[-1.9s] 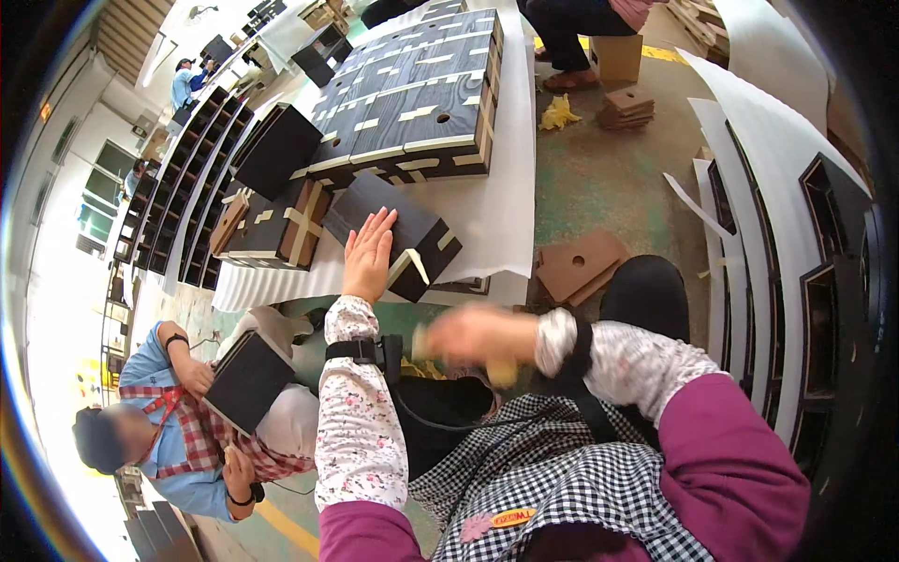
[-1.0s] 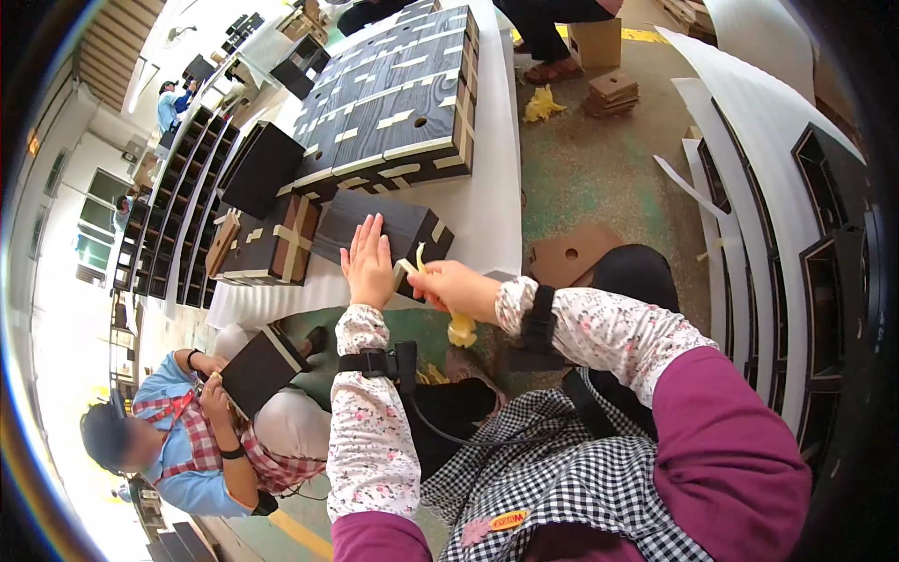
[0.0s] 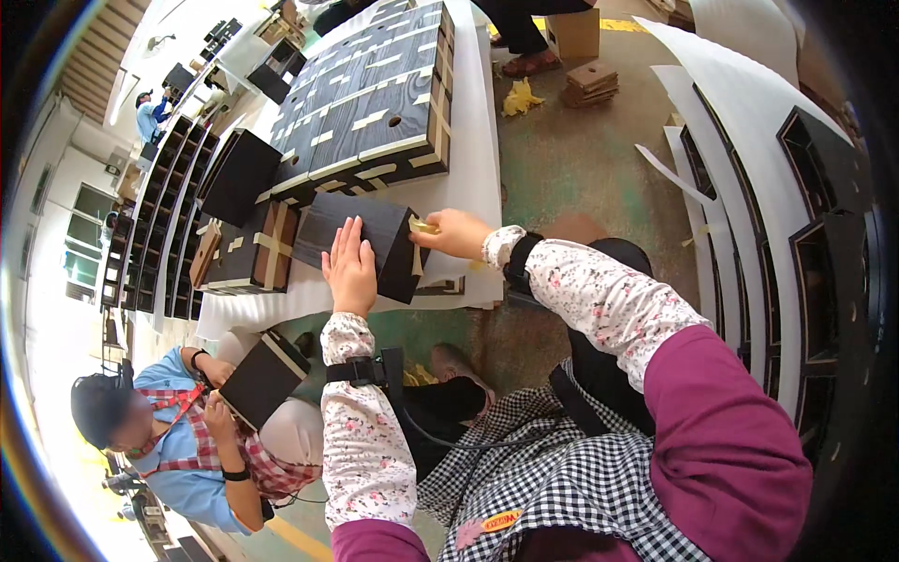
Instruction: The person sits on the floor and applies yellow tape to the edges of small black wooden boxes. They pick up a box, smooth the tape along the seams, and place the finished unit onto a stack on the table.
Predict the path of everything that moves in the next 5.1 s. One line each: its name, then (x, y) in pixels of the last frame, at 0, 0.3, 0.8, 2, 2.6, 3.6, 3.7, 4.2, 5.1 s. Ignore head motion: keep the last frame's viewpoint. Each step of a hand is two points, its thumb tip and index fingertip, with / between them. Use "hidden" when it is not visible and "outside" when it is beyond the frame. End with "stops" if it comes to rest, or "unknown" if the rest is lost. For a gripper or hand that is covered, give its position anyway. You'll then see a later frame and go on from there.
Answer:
crumpled wad of yellow tape: (424, 226) (420, 225) (420, 224) (424, 224) (425, 218) (466, 172) (458, 158) (411, 276) (330, 417)
right hand: (412, 245)/(431, 236) (416, 237)/(429, 233) (415, 237)/(424, 228) (421, 237)/(431, 236) (423, 229)/(427, 232) (448, 183)/(459, 183) (454, 164)/(461, 166) (411, 256)/(385, 260) (425, 224)/(412, 232)

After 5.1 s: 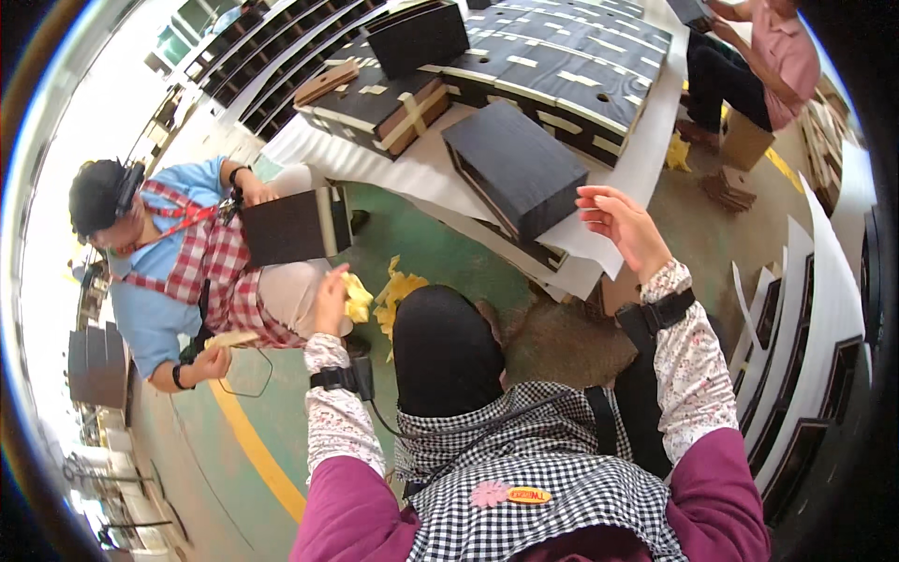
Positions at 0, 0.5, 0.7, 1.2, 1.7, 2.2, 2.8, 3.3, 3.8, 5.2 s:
black wooden box: (514, 169) (514, 169) (514, 169) (514, 169) (518, 172) (497, 184) (535, 188) (688, 202) (845, 285) (845, 373)
crumpled wad of yellow tape: (355, 298) (396, 344) (396, 316) hidden hidden hidden hidden hidden hidden hidden
left hand: (340, 277)/(348, 269) (396, 322)/(389, 320) (401, 323)/(398, 324) (381, 297)/(383, 304) (365, 266)/(365, 259) (442, 142)/(455, 157) (422, 177)/(454, 158) (545, 174)/(559, 156) (546, 166)/(555, 159) (557, 171)/(561, 167)
right hand: (601, 197)/(581, 194) (608, 194)/(594, 189) (610, 194)/(597, 189) (598, 192)/(586, 187) (575, 175)/(571, 174) (526, 227)/(532, 220) (647, 225)/(601, 212) (708, 230)/(699, 231) (832, 259)/(827, 252) (846, 340)/(841, 335)

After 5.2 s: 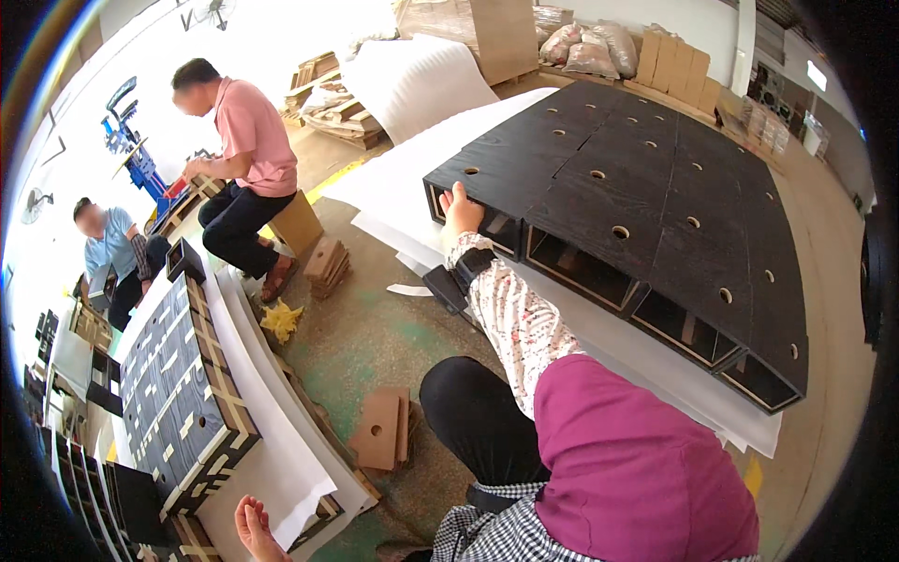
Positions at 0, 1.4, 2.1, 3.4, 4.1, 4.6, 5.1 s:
black wooden box: (489, 183) (433, 218) stops
black wooden box with tape strips: (211, 438) (211, 438) (212, 424) (243, 493) stops
left hand: (247, 509)/(247, 499) (254, 508)/(255, 498) (233, 415)/(205, 415) (277, 494)/(225, 473) unknown
right hand: (457, 182)/(454, 186) (293, 408)/(284, 411) (299, 445)/(294, 449) (269, 459)/(265, 444) (279, 462)/(280, 449) stops

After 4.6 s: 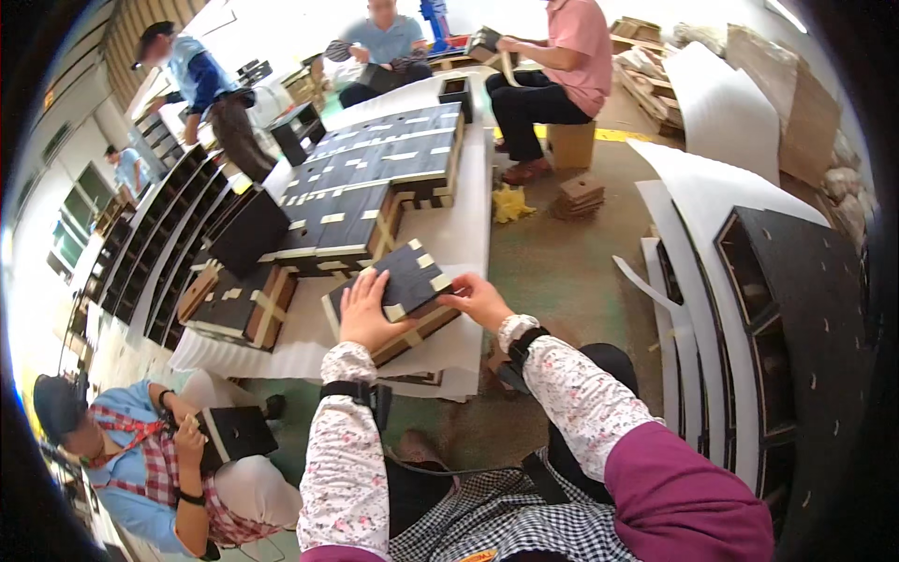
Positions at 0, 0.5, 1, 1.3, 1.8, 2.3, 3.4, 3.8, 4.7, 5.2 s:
black wooden box with tape strips: (393, 302) (396, 299) (383, 303) (391, 299) (389, 301) (391, 302) (420, 296) (417, 299) (400, 298) (387, 300)
left hand: (411, 325)/(383, 272) (412, 324)/(382, 272) (424, 318)/(393, 265) (415, 323)/(383, 273) (412, 323)/(381, 272) (411, 321)/(380, 270) (391, 320)/(373, 270) (394, 321)/(373, 270) (403, 321)/(376, 270) (407, 323)/(374, 274)
right hand: (439, 299)/(450, 288) (440, 300)/(445, 289) (454, 292)/(458, 290) (446, 296)/(453, 293) (449, 294)/(450, 295) (450, 294)/(452, 294) (429, 301)/(431, 287) (431, 303)/(435, 289) stops

